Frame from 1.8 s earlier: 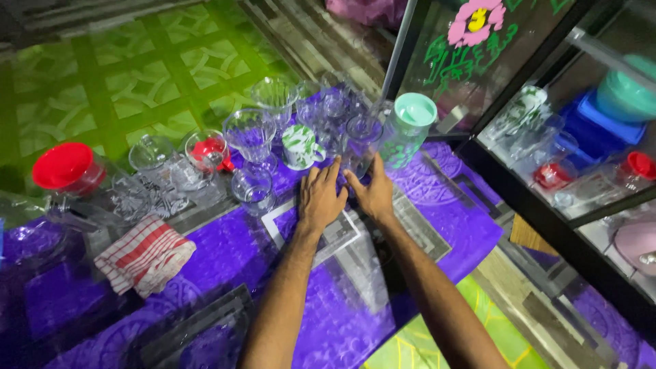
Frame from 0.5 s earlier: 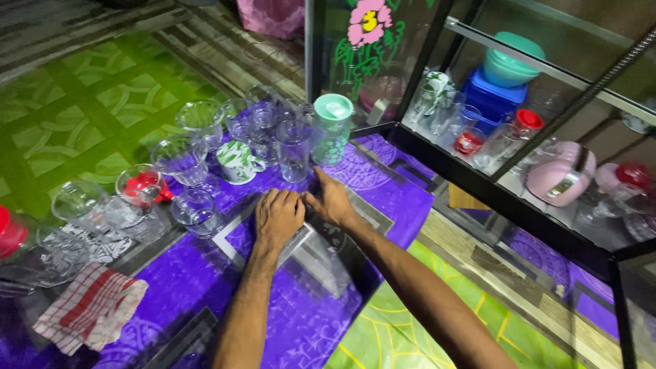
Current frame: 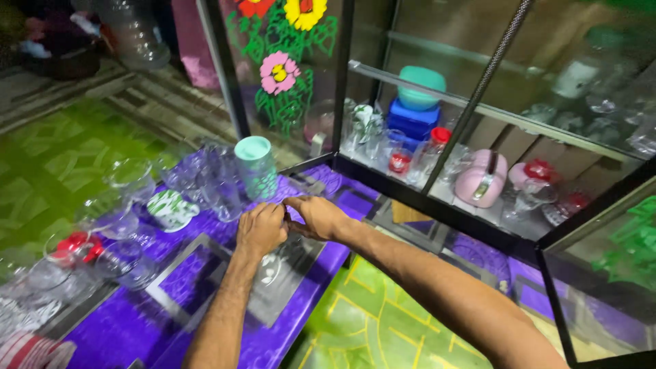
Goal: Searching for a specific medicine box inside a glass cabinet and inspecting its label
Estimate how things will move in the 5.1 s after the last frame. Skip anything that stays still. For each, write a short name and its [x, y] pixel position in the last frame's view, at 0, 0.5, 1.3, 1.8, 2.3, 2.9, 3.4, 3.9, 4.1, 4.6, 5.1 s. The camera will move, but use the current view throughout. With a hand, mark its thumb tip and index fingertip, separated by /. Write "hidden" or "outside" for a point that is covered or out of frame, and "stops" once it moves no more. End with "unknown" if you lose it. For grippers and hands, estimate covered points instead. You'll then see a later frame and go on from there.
left hand: [286, 221]/[279, 218] [357, 149]/[351, 143] [530, 85]/[534, 76] [580, 89]/[577, 81] [561, 116]/[559, 105] [579, 120]/[577, 92] [575, 118]/[571, 95] [579, 117]/[570, 96] [579, 117]/[569, 96] [584, 117]/[571, 96] [585, 121]/[583, 95]
right hand: [288, 226]/[284, 205] [362, 137]/[360, 111] [565, 46]/[577, 55] [607, 82]/[620, 83] [581, 107]/[615, 87] [595, 99]/[643, 81] [596, 103]/[635, 88] [595, 102]/[631, 97] [597, 99]/[630, 98] [599, 101]/[632, 102] [588, 102]/[625, 100]

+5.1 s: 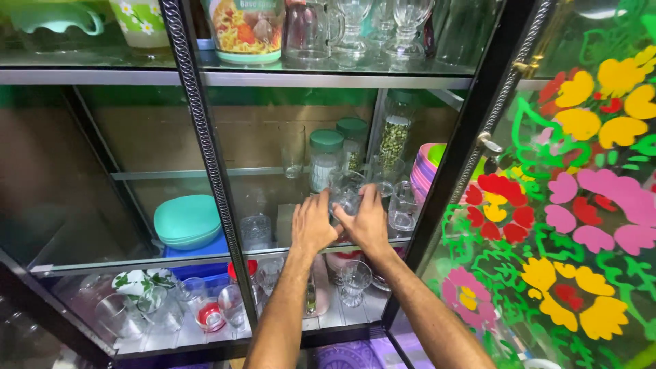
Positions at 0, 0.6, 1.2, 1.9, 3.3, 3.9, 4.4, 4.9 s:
clear glass mug: [347, 194] [337, 217] [178, 331] hidden hidden hidden hidden hidden
left hand: [343, 220]/[328, 193] [333, 245]/[310, 203] [188, 333]/[149, 288] unknown
right hand: [334, 207]/[360, 194] [317, 233]/[354, 211] [160, 337]/[213, 230] unknown

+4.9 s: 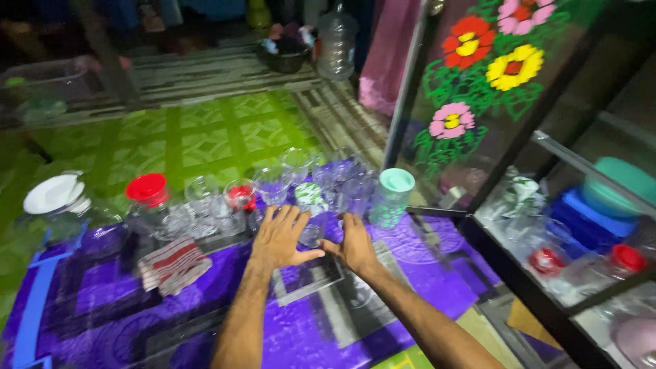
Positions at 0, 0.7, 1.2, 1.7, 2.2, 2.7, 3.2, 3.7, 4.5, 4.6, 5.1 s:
left hand: [324, 254]/[310, 216] [529, 201]/[521, 170] outside outside outside outside outside outside outside outside outside
right hand: [320, 244]/[338, 218] [521, 183]/[532, 177] outside outside outside outside outside outside outside outside outside

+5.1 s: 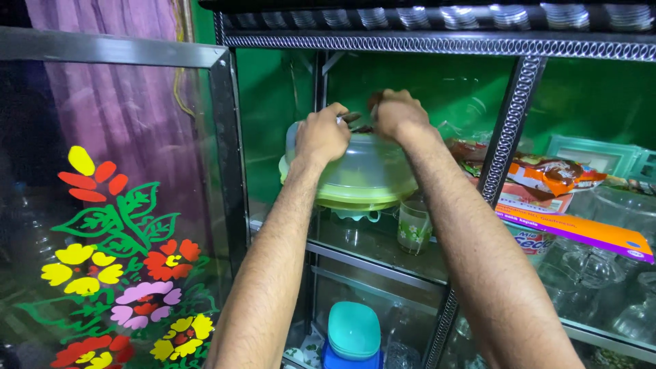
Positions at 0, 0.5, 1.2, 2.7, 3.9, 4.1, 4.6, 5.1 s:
silver foil medicine strips: [347, 118] [346, 112] [345, 105] [315, 202] [586, 254] [610, 261] outside outside
grey foil pill pack: [373, 110] [367, 125] hidden [363, 225] [609, 322] [634, 332] outside outside
red and white medicine sachet: hidden hidden hidden [419, 262] outside outside outside outside
left hand: [342, 122]/[349, 114] [339, 119]/[348, 110] [327, 119]/[342, 104] [308, 206]/[305, 189] [606, 269]/[559, 241] [636, 277]/[595, 251] outside outside
right hand: [383, 112]/[379, 108] [365, 132]/[369, 127] [356, 143]/[351, 144] [369, 243]/[378, 230] outside outside outside outside

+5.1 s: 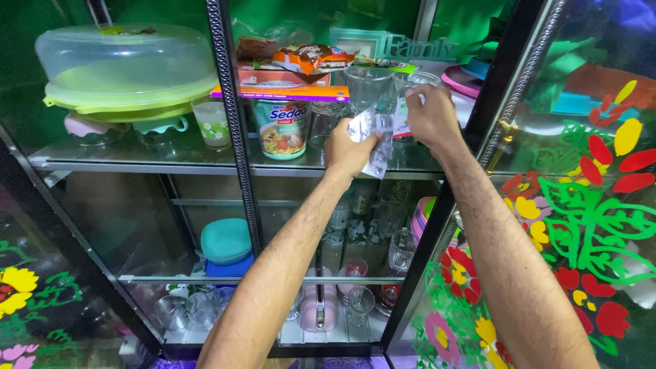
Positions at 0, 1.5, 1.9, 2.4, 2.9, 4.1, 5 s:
silver foil medicine strips: [363, 126] [358, 119] [358, 114] [360, 122] [374, 127] [368, 157] [263, 207]
grey foil pill pack: [379, 154] [382, 142] [383, 134] [397, 126] [393, 142] [381, 144] [301, 166]
left hand: [381, 137]/[365, 130] [376, 131]/[354, 117] [376, 125]/[351, 108] [367, 126]/[351, 119] [377, 126]/[364, 115] [366, 115]/[356, 138] [240, 165]/[234, 189]
right hand: [406, 93]/[405, 95] [385, 139]/[383, 128] [389, 131]/[386, 119] [414, 113]/[410, 104] [403, 146]/[400, 142] [398, 159]/[398, 155] [320, 172]/[317, 171]

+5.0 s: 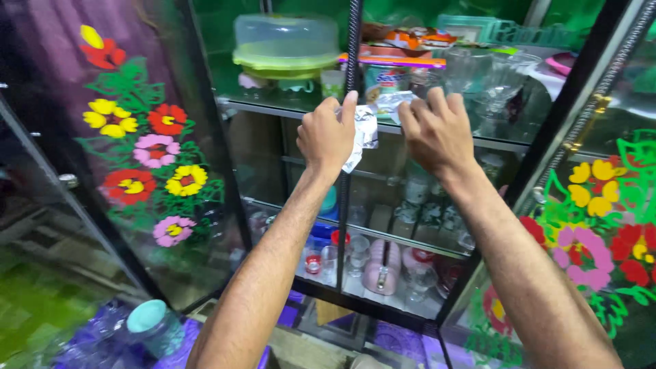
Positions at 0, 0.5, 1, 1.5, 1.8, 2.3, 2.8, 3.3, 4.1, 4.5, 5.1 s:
silver foil medicine strips: [361, 133] [227, 136] [128, 195] outside outside outside hidden hidden hidden hidden hidden
grey foil pill pack: [396, 105] [267, 107] [186, 147] [72, 273] outside outside outside outside outside outside hidden
left hand: [353, 95]/[342, 119] [219, 89]/[214, 118] [127, 138]/[131, 166] outside/[5, 300] outside outside outside outside outside outside outside
right hand: [410, 111]/[407, 111] [283, 114]/[281, 115] [202, 152]/[210, 159] [96, 271]/[101, 274] outside outside outside outside outside outside outside

